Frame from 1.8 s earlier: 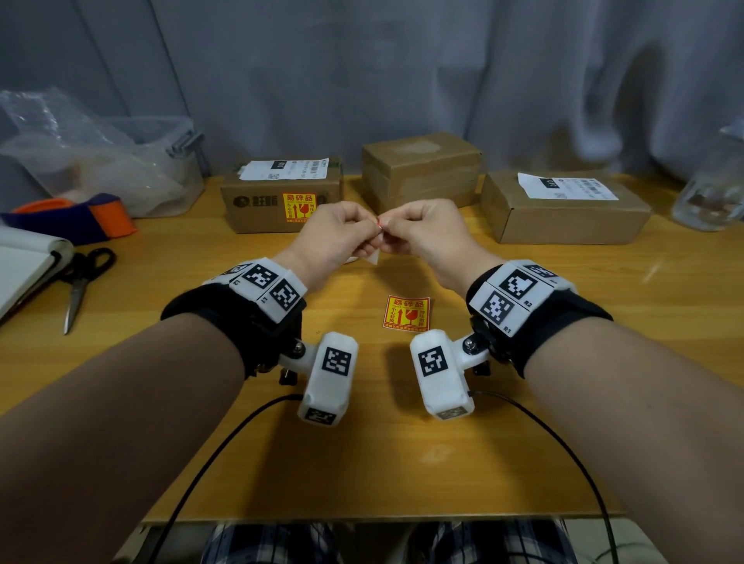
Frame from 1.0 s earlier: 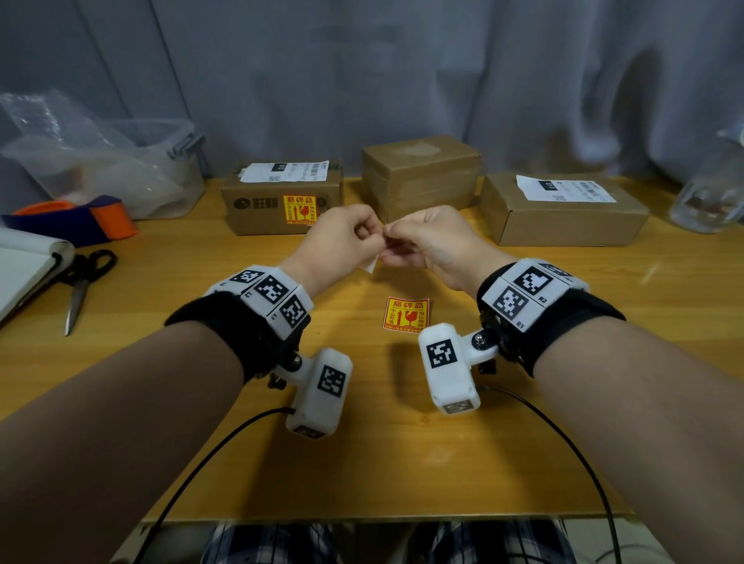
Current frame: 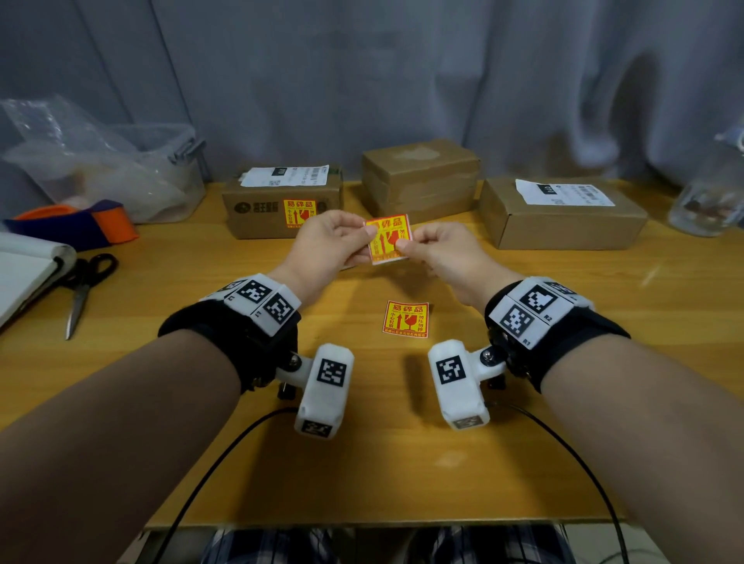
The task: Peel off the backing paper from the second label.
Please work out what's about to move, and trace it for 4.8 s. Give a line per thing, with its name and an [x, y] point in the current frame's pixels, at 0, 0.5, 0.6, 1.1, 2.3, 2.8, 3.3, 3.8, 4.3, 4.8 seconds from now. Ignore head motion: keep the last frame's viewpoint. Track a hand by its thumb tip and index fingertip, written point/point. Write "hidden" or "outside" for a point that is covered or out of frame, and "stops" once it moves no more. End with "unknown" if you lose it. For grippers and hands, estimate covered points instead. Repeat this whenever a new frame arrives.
yellow and red fragile label: [389, 238] [397, 223] [396, 223] [386, 234] [379, 234] [386, 254] [386, 252] [385, 255] [386, 240] [380, 245]
left hand: [374, 229]/[373, 228] [382, 245]/[383, 248] [380, 244]/[383, 247] [385, 242]/[386, 245] [390, 226]/[390, 242] [385, 237]/[386, 251] [373, 239]/[375, 247] [370, 238]/[375, 251] [383, 235]/[384, 250] [380, 231]/[378, 244]
right hand: [395, 241]/[396, 249] [403, 228]/[404, 243] [403, 228]/[403, 243] [390, 235]/[386, 236] [390, 236]/[387, 242] [381, 233]/[382, 255] [390, 236]/[390, 243] [380, 229]/[383, 248] [386, 231]/[387, 241] [381, 237]/[380, 230]

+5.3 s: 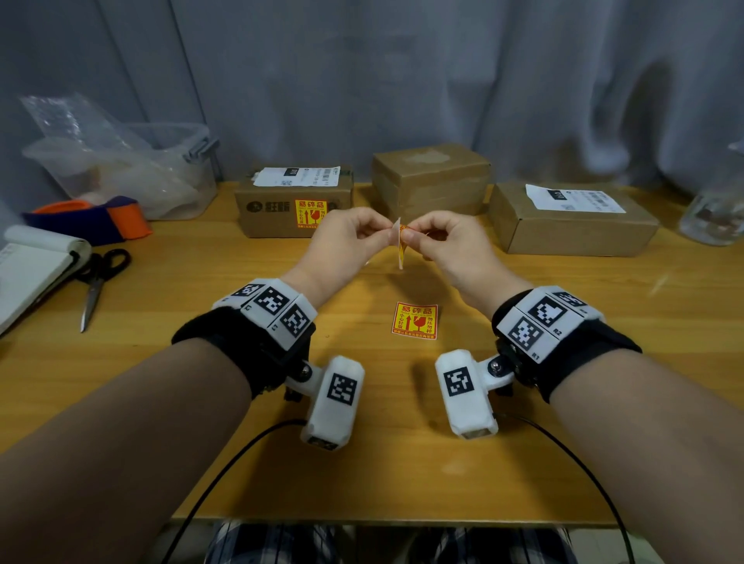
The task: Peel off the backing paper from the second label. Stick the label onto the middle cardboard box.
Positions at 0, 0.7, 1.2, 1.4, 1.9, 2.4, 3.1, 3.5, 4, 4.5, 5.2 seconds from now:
yellow and red fragile label: [402, 243] [404, 238] [405, 239] [406, 240] [415, 242] [450, 229] [421, 225] [401, 217] [410, 251] [451, 183] [453, 155]
white backing paper: [396, 236] [394, 232] [390, 232] [388, 233] [386, 242] [356, 252] [320, 303] stops
left hand: [399, 230]/[400, 229] [390, 226]/[391, 230] [384, 230]/[383, 234] [383, 234]/[382, 238] [371, 238]/[369, 241] [345, 238]/[347, 254] [425, 230]/[401, 225] [398, 222]/[390, 230] [407, 245]/[399, 240] [424, 191]/[396, 151] [437, 182]/[398, 124]
right hand: [401, 234]/[400, 234] [411, 230]/[409, 234] [415, 233]/[411, 237] [417, 235]/[414, 241] [428, 237]/[427, 246] [455, 222]/[454, 233] [409, 219]/[414, 231] [420, 213]/[429, 215] [407, 245]/[416, 234] [447, 181]/[460, 179] [454, 156]/[459, 159]

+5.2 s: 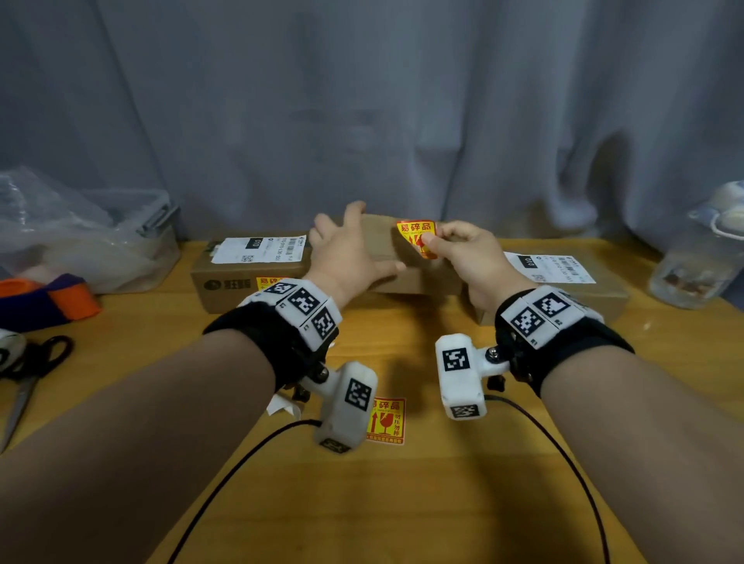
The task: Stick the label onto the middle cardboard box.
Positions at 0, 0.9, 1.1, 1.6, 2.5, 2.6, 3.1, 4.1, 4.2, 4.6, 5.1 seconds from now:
yellow and red fragile label: [417, 237] [406, 251] [398, 254] [396, 251] [398, 253] [398, 254] stops
left hand: [402, 264]/[361, 204] [377, 303]/[365, 217] [376, 302]/[366, 219] [375, 302]/[378, 222] [373, 302]/[382, 234] [373, 303]/[383, 235] [374, 302]/[382, 235] [371, 303]/[381, 237] [372, 303]/[382, 237] [371, 302]/[364, 218] [370, 301]/[366, 217]
right hand: [418, 238]/[423, 241] [402, 244]/[424, 256] [394, 242]/[412, 262] [391, 240]/[409, 258] [392, 240]/[412, 257] [392, 238]/[414, 257] [392, 238]/[412, 255] [402, 238]/[436, 270] [411, 237]/[439, 269] [365, 264]/[403, 258] [387, 245]/[435, 211]

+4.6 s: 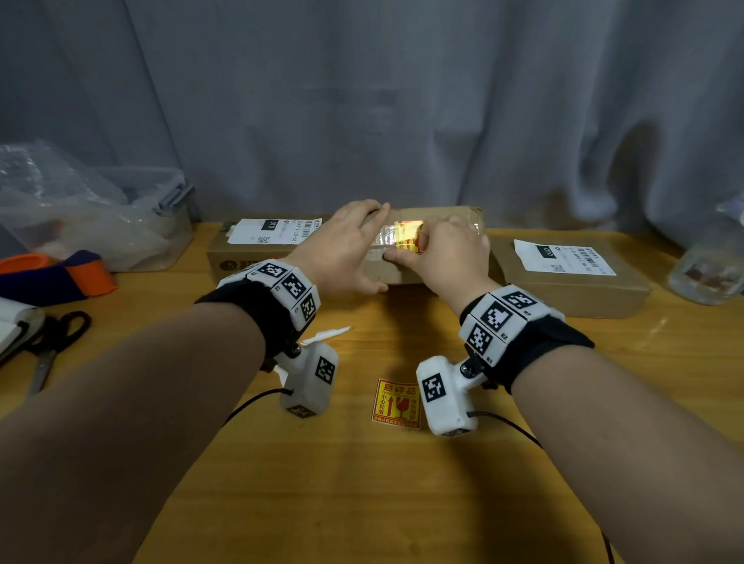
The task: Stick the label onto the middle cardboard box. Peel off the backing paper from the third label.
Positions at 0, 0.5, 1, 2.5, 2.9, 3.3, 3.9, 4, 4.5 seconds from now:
yellow and red fragile label: [412, 237] [413, 241] [412, 232] [390, 263] [394, 261] [387, 264] stops
yellow and red fragile label: [398, 404] [398, 404] [398, 404] [398, 404] [398, 404] [398, 404] [398, 404] [388, 404] [426, 346]
plain taped cardboard box: [414, 245] [413, 247] [412, 242] [396, 248] [396, 246] [395, 249] [393, 275] stops
left hand: [388, 287]/[384, 201] [387, 286]/[385, 200] [389, 278]/[383, 197] [399, 272]/[381, 229] [404, 262]/[386, 225] [389, 229]/[375, 210] [383, 340]/[378, 334] [378, 342]/[372, 341] [401, 338]/[397, 336]
right hand: [384, 248]/[422, 243] [407, 229]/[456, 196] [403, 237]/[445, 200] [417, 245]/[421, 215] [430, 248]/[424, 218] [452, 247]/[457, 226] [377, 401]/[424, 389] [373, 420]/[421, 402] [419, 358]/[420, 354]

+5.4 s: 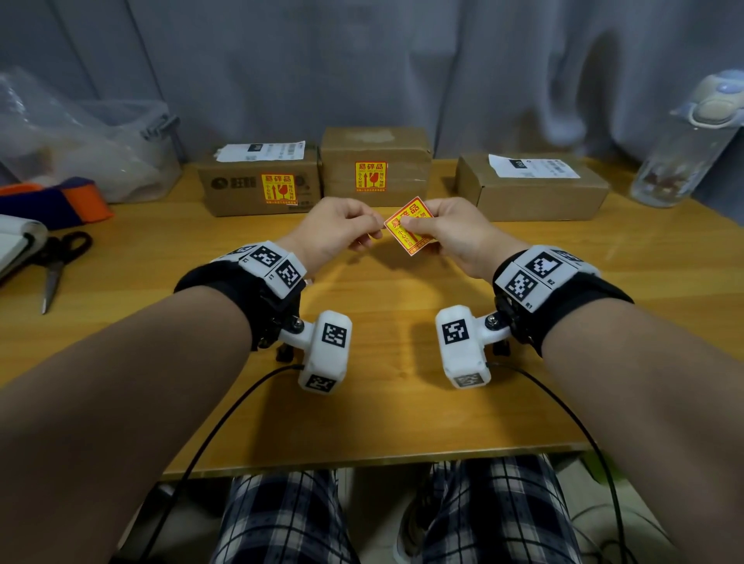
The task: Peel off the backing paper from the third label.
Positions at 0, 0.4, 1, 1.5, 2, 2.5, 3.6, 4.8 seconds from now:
yellow and red fragile label: [410, 226] [412, 228] [415, 230] [416, 230] [414, 233] [411, 235] [411, 237] [383, 240]
left hand: [381, 219]/[386, 226] [384, 224]/[387, 230] [386, 225]/[389, 231] [387, 226]/[389, 232] [384, 228]/[388, 233] [384, 232]/[386, 235] [383, 235]/[384, 239] [386, 228]/[389, 232]
right hand: [398, 220]/[393, 223] [393, 223]/[391, 225] [396, 224]/[396, 227] [396, 226]/[397, 229] [393, 229]/[396, 231] [390, 232]/[393, 233] [389, 235]/[393, 235] [388, 228]/[387, 237]

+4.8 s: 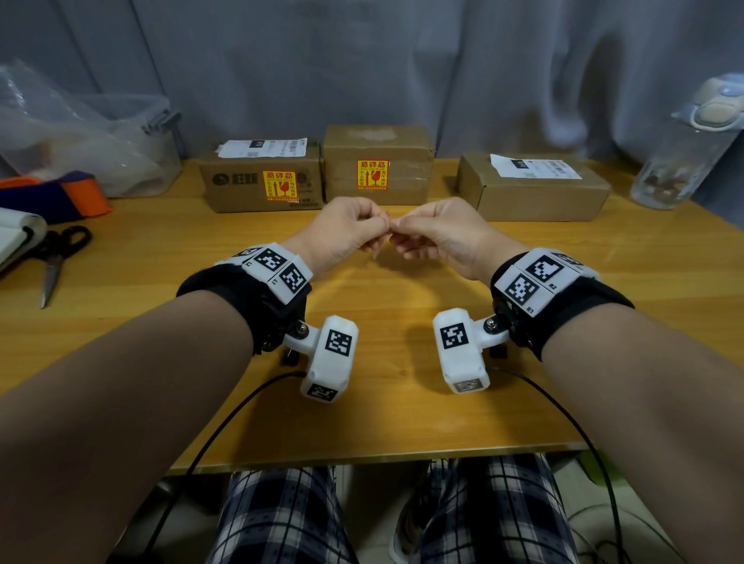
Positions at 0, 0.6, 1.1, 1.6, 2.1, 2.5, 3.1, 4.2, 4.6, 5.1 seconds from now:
yellow and red fragile label: [385, 238] [386, 241] [389, 247] [391, 246] [399, 239] [397, 232] [387, 230] [390, 205] [393, 203] [398, 201]
left hand: [388, 226]/[391, 230] [390, 227]/[391, 233] [398, 230]/[391, 235] [391, 231]/[394, 242] [385, 226]/[392, 238] [395, 206]/[392, 233] [385, 210]/[386, 222] [378, 193]/[385, 210] [390, 176]/[397, 215] [397, 191]/[393, 205]
right hand: [390, 226]/[390, 235] [392, 229]/[392, 235] [399, 233]/[399, 238] [395, 231]/[395, 239] [400, 230]/[400, 237] [397, 223]/[398, 231] [392, 218]/[381, 206] [404, 190]/[406, 177] [391, 193]/[402, 208] [396, 190]/[400, 200]

